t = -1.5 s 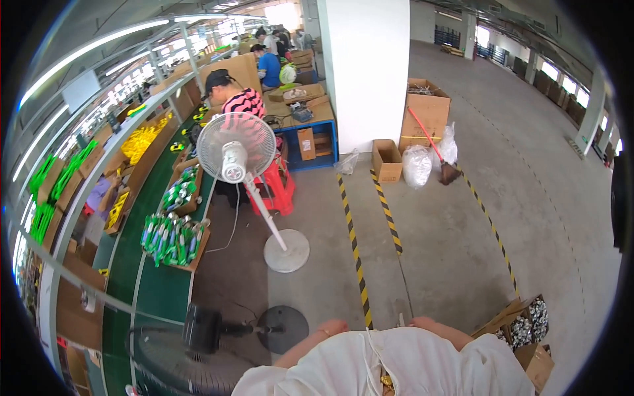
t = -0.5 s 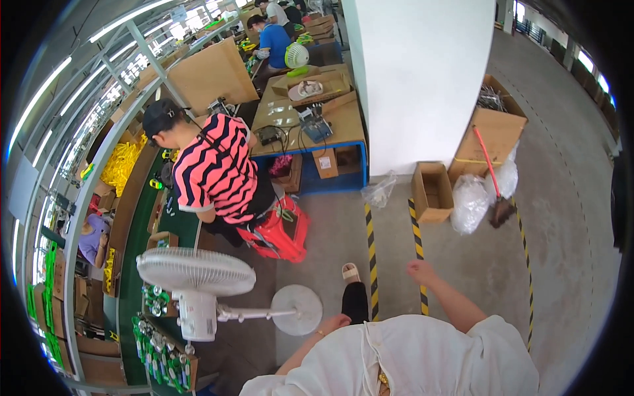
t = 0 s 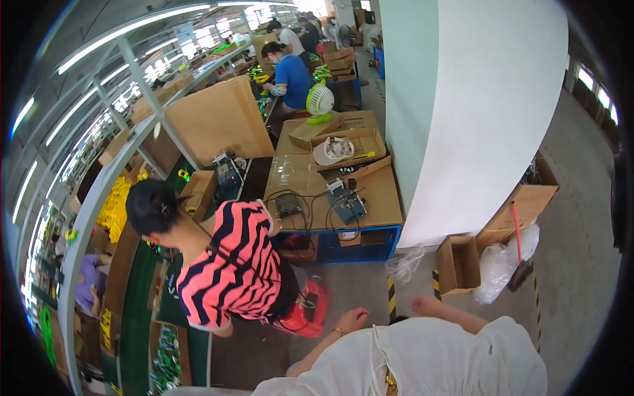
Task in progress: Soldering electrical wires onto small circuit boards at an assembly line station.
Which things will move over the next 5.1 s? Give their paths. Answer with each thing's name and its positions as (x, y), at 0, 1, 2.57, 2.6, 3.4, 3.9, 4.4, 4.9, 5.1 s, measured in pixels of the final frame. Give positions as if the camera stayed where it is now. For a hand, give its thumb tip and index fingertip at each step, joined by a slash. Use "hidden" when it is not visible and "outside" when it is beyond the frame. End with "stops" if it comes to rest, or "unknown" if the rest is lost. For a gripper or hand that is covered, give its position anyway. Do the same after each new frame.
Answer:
cardboard tray of green flashlight assemblies: hidden (259, 73) (235, 78) (236, 78) (232, 87) (232, 81) (246, 68) (313, 71) (339, 78)
large cardboard divider sheet: (213, 124) (213, 124) (208, 133) (206, 138) (196, 142) (202, 130) (220, 89) (236, 103) (236, 103)
left hand: (365, 313)/(365, 311) (292, 110)/(292, 108) (233, 107)/(231, 115) (229, 107)/(228, 115) (225, 111)/(228, 111) (227, 99)/(229, 103) (247, 77)/(248, 77) (308, 75)/(310, 75) (336, 86)/(338, 86)
right hand: (413, 307)/(414, 305) (315, 128)/(314, 129) (243, 101)/(243, 103) (243, 101)/(243, 103) (245, 101)/(244, 103) (248, 90)/(246, 93) (274, 70)/(272, 71) (352, 73)/(348, 75) (390, 87)/(384, 88)

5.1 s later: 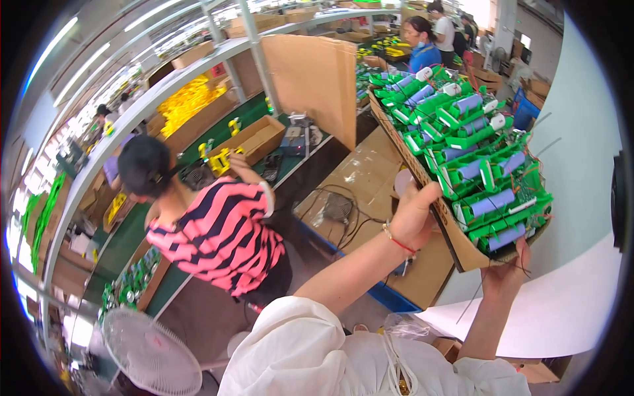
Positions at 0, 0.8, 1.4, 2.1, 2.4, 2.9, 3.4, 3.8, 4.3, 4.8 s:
cardboard tray of green flashlight assemblies: (461, 158) outside hidden hidden hidden hidden hidden outside hidden hidden

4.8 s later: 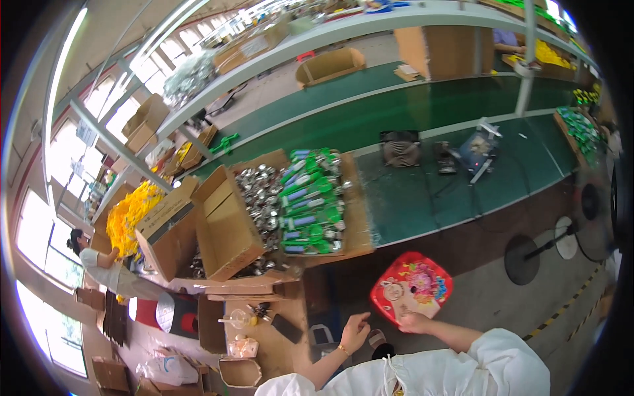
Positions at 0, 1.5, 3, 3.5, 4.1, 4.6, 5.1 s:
red plastic stool with floral seat: (411, 289) (380, 283) stops

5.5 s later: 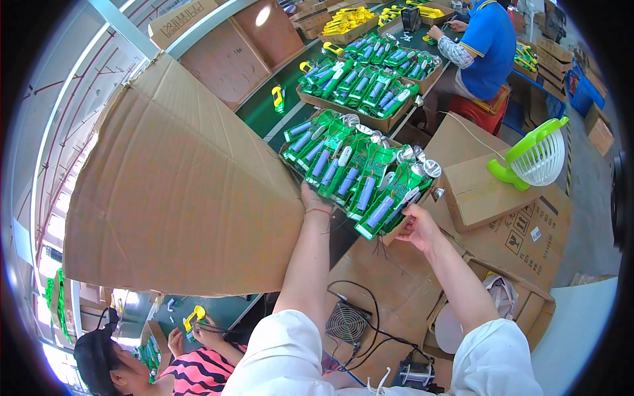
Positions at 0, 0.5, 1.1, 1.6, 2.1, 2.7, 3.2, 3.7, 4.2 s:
cardboard tray of green flashlight assemblies: (359, 174) (388, 212) hidden hidden hidden hidden hidden hidden hidden
large cardboard divider sheet: (178, 198) (185, 191) (298, 115) (298, 115) (298, 115) (298, 115) (298, 115) hidden hidden
left hand: (311, 166)/(326, 150) (321, 183)/(336, 173) (414, 328)/(437, 316) unknown
right hand: (405, 208)/(399, 208) (436, 243)/(426, 235) unknown

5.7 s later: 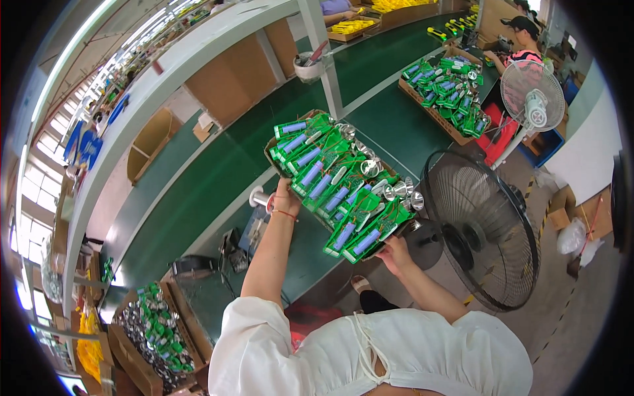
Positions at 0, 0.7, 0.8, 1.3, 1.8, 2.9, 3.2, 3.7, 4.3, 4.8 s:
cardboard tray of green flashlight assemblies: (342, 185) (347, 173) stops
red plastic stool with floral seat: (309, 322) (309, 322) (309, 322) (309, 322) (309, 322) (309, 322) (309, 322) (270, 373) (274, 360) (274, 360)
left hand: (289, 179)/(296, 170) (304, 152)/(307, 152) (303, 152)/(306, 152) (319, 200)/(308, 199) (328, 182)/(314, 179) (314, 264)/(309, 251) (302, 361)/(303, 356) outside (205, 363)/(198, 360) (196, 310)/(190, 306)
right hand: (384, 238)/(380, 228) (372, 191)/(374, 185) (371, 191)/(374, 186) (373, 196)/(374, 192) (369, 202)/(366, 199) (367, 246)/(365, 244) (354, 316)/(356, 315) (292, 372)/(293, 356) (279, 359)/(282, 352) (248, 334)/(248, 329)

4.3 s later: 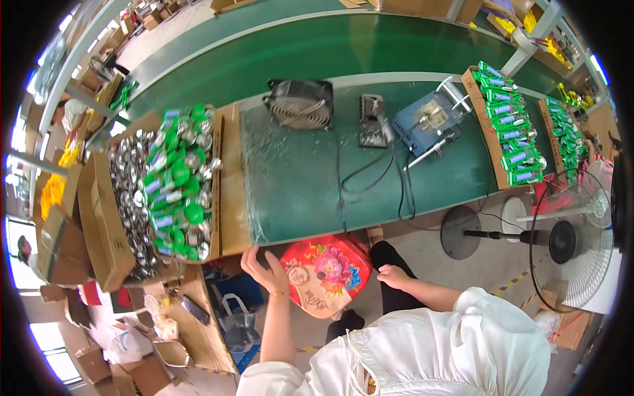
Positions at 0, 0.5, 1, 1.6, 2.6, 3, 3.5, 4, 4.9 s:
small black square fan: (300, 104) (300, 104) (300, 104) (300, 104) (355, 92) (357, 93) (349, 99) stops
blue soldering station with solder spool: (430, 121) (430, 121) (430, 121) (426, 112) (443, 103) (445, 102) (437, 106) stops
soldering iron: (384, 129) (384, 129) (384, 129) (384, 129) (384, 129) (384, 129) (384, 129) (414, 124) (420, 164)
left hand: (270, 251)/(261, 242) (303, 151)/(294, 140) (305, 162)/(295, 150) (275, 95)/(255, 84) (350, 78)/(334, 71) (353, 82)/(332, 70) (283, 170)/(280, 159) (127, 195)/(126, 190) (151, 175)/(151, 168)
right hand: (374, 276)/(376, 268) (368, 223)/(359, 217) (428, 206)/(421, 207) (424, 146)/(430, 145) (447, 123)/(451, 120) (452, 126)/(457, 119) (367, 170)/(364, 160) (382, 116)/(390, 115) (382, 150)/(385, 150)

